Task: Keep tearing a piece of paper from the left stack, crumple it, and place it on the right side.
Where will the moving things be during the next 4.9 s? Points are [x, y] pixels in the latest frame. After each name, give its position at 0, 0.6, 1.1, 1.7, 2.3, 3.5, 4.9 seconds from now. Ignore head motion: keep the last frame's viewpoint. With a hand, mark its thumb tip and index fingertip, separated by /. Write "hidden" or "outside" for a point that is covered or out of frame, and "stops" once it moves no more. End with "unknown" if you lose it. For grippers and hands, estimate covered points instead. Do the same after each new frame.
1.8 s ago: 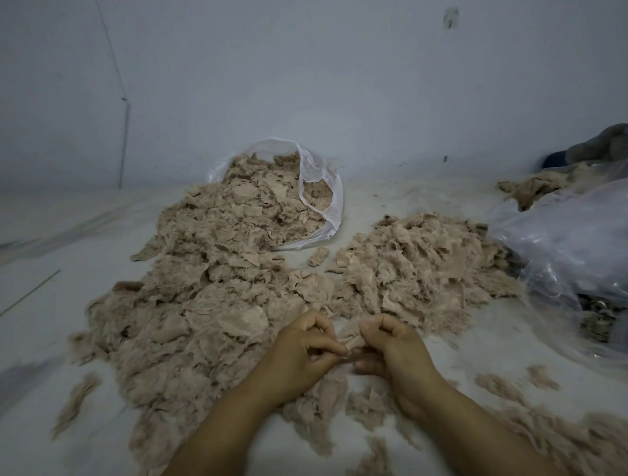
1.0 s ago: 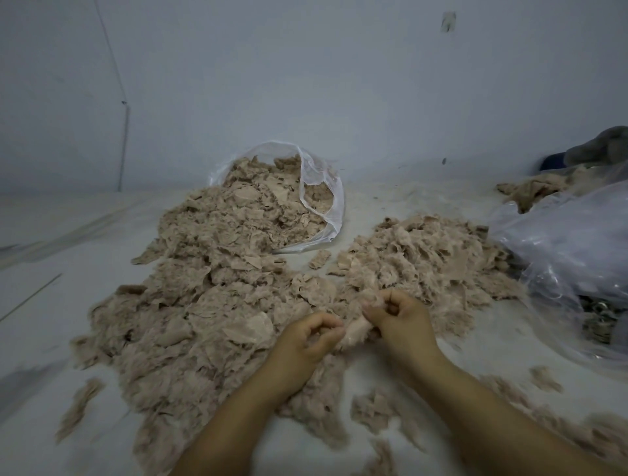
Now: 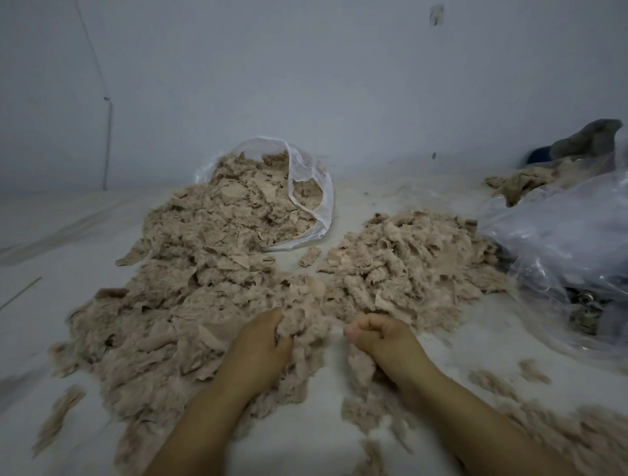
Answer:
left hand: [287, 328]/[289, 330] [335, 344]/[327, 314] [317, 338]/[320, 332] [318, 347]/[308, 351] [292, 323]/[270, 328] [309, 333]/[322, 326] [319, 317]/[325, 327]
right hand: [344, 327]/[348, 342] [337, 331]/[338, 328] [343, 322]/[345, 309] [319, 375]/[325, 375] [336, 295]/[334, 311] [333, 321]/[330, 321] [329, 333]/[335, 323]

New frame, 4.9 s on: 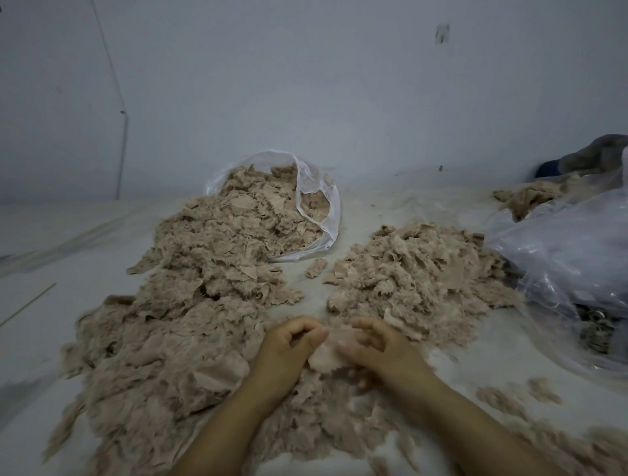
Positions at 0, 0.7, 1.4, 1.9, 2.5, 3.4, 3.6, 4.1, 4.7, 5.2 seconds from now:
torn beige paper piece: hidden hidden [339, 344] [338, 347] [339, 357] [351, 336] [359, 332] hidden hidden hidden
torn beige paper piece: hidden hidden hidden hidden hidden hidden hidden hidden [343, 373] [367, 351]
left hand: [326, 329]/[332, 339] [314, 332]/[319, 315] [331, 342]/[330, 355] [330, 337]/[334, 348] [334, 342]/[345, 351] [367, 349]/[352, 321] [351, 354]/[340, 326] [317, 328]/[320, 311] [331, 370]/[335, 372] [303, 365]/[313, 373]
right hand: [336, 346]/[341, 335] [324, 363]/[312, 334] [346, 344]/[346, 332] [347, 341]/[342, 339] [339, 346]/[342, 353] [354, 328]/[360, 331] [365, 326]/[372, 331] [316, 380]/[331, 370] [346, 363]/[358, 368] [382, 327]/[387, 335]

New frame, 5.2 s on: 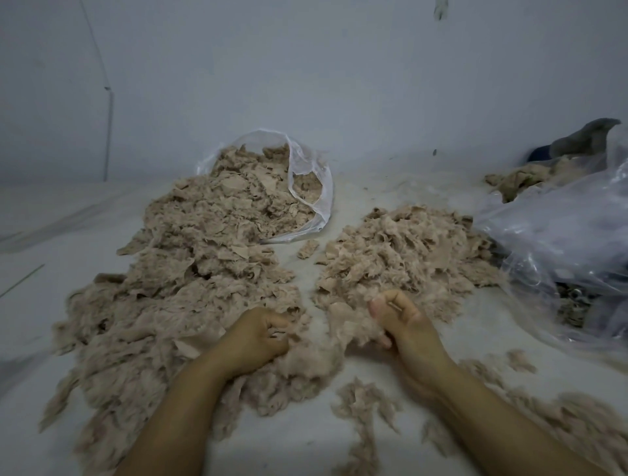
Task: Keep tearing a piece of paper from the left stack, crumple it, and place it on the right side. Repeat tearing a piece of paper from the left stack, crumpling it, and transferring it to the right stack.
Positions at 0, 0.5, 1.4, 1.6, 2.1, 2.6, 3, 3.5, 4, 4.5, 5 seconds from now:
torn beige paper piece: [355, 326] [344, 348] [344, 347] [344, 344] [346, 323] [333, 321] [327, 327] [301, 314] [322, 332] [358, 251] hidden
left hand: [293, 341]/[303, 348] [343, 352]/[340, 308] [348, 347]/[344, 316] [325, 321]/[330, 336] [340, 323]/[332, 297] [311, 305]/[318, 325] [326, 314]/[328, 305] [292, 289]/[297, 292] [309, 302]/[310, 313] [297, 298]/[303, 308] [277, 308]/[276, 304]
right hand: [370, 304]/[375, 311] [353, 329]/[348, 328] [334, 336]/[342, 306] [339, 337]/[347, 320] [344, 326]/[344, 296] [335, 330]/[334, 289] [327, 337]/[325, 286] [341, 360]/[339, 328] [339, 361]/[339, 334] [366, 264]/[374, 255] [342, 359]/[347, 373]

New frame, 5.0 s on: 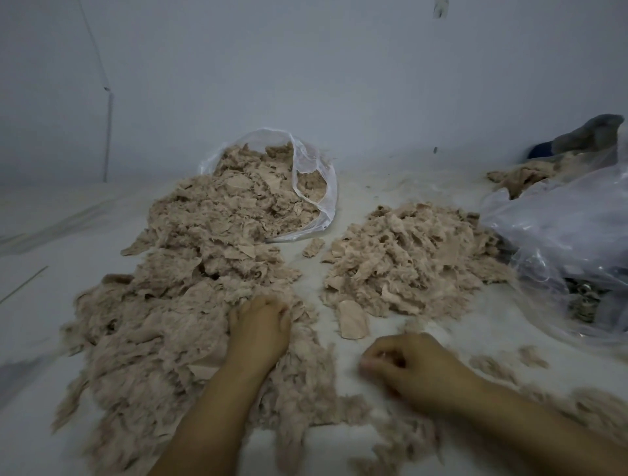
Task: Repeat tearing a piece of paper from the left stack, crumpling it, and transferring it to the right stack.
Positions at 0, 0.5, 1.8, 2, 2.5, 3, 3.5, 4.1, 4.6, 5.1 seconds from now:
flat beige paper piece: hidden [340, 329] [348, 336] [349, 335] [352, 334] [399, 254] stops
ragged beige paper clump: hidden hidden [317, 398] [317, 398] [317, 398] [310, 405] [329, 376] [327, 376] [321, 380] [300, 382]
left hand: [285, 306]/[284, 302] [331, 323]/[328, 337] [335, 320]/[332, 315] [334, 323]/[330, 312] [341, 326]/[340, 329] [329, 374]/[333, 362] [349, 363]/[352, 327] [352, 340]/[341, 346] [356, 345]/[349, 347] [330, 339]/[326, 354]
right hand: [355, 356]/[360, 371] [346, 310]/[353, 322] [347, 317]/[348, 324] [340, 321]/[346, 330] [348, 315]/[352, 319] [339, 328]/[340, 333] [346, 328]/[351, 339] [347, 325]/[345, 327] [357, 318]/[362, 328] [404, 283]/[401, 292]

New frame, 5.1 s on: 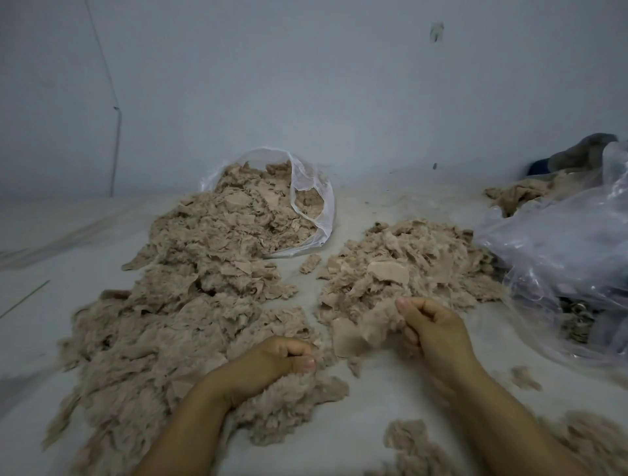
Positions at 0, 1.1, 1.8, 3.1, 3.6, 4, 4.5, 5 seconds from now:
ragged beige paper clump: [289, 400] [299, 397] [299, 399] [304, 399] [308, 407] [286, 402] [299, 417] [311, 417]
left hand: [320, 357]/[316, 372] [333, 372]/[337, 349] [341, 380]/[323, 381] [342, 345]/[341, 347] [353, 371]/[344, 375] [313, 330]/[315, 339] [322, 373]/[348, 348] [336, 395]/[334, 376]
right hand: [394, 301]/[391, 310] [390, 363]/[371, 355] [368, 340]/[358, 337] [347, 340]/[359, 341] [351, 334]/[365, 339] [346, 309]/[336, 310] [339, 390]/[323, 377] [409, 357]/[392, 342]

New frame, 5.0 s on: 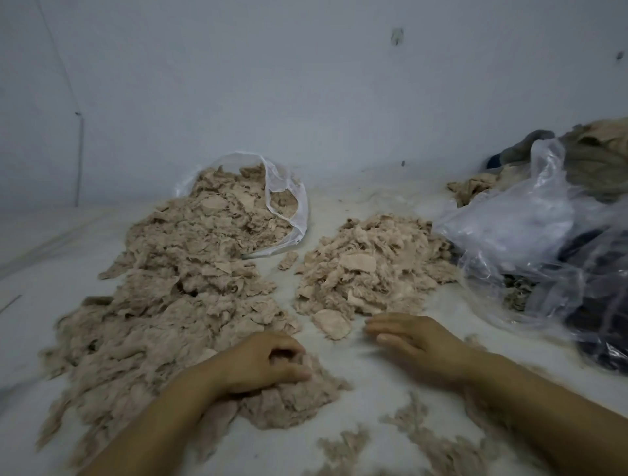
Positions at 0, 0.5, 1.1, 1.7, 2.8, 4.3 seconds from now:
ragged beige paper clump: [292, 395] [298, 387] [306, 373] [306, 347] [311, 362] [314, 369]
left hand: [314, 373]/[312, 358] [306, 357]/[295, 365] [318, 359]/[301, 356] [323, 336]/[318, 325] [309, 307]/[321, 321] [313, 311]/[318, 320]
right hand: [376, 334]/[362, 324] [413, 336]/[399, 338] [320, 345]/[322, 333] [306, 320]/[322, 296] [327, 303]/[329, 318] [320, 309]/[324, 314]

